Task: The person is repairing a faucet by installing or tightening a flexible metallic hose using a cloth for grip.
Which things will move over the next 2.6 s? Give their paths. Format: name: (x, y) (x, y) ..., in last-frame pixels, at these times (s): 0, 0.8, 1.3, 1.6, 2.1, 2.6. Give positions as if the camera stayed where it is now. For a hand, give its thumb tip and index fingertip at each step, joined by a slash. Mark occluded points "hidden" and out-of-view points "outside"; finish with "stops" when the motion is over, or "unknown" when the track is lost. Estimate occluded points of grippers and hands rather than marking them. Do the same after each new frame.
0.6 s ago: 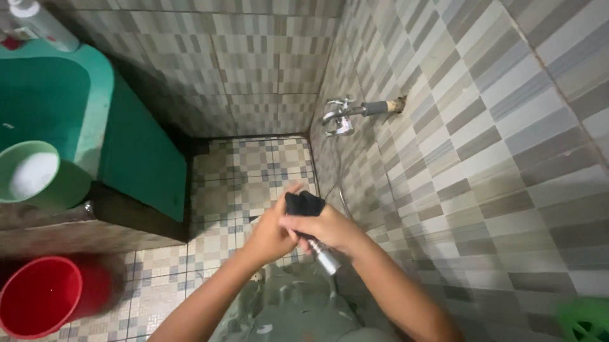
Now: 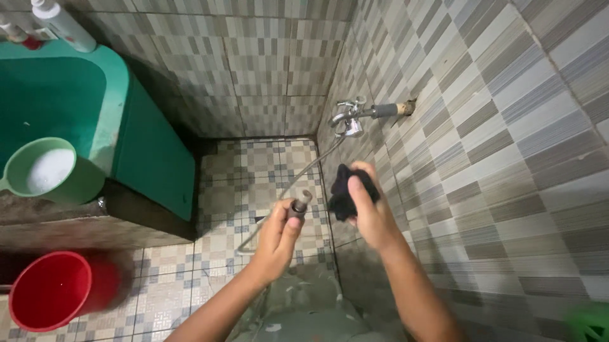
black cloth: (348, 192) (327, 187) (337, 213) (317, 242) (330, 236) (326, 223)
metal spray nozzle with flexible hose: (299, 207) (299, 211) (284, 234) (287, 251) (289, 248) (285, 237)
left hand: (296, 218)/(299, 207) (295, 226)/(297, 215) (268, 236)/(288, 254) (277, 238)/(295, 256) (275, 241)/(299, 254) (271, 235)/(272, 249)
right hand: (354, 180)/(344, 174) (312, 191)/(317, 177) (321, 214)/(328, 200) (304, 251)/(315, 231) (317, 254)/(314, 231) (318, 231)/(308, 216)

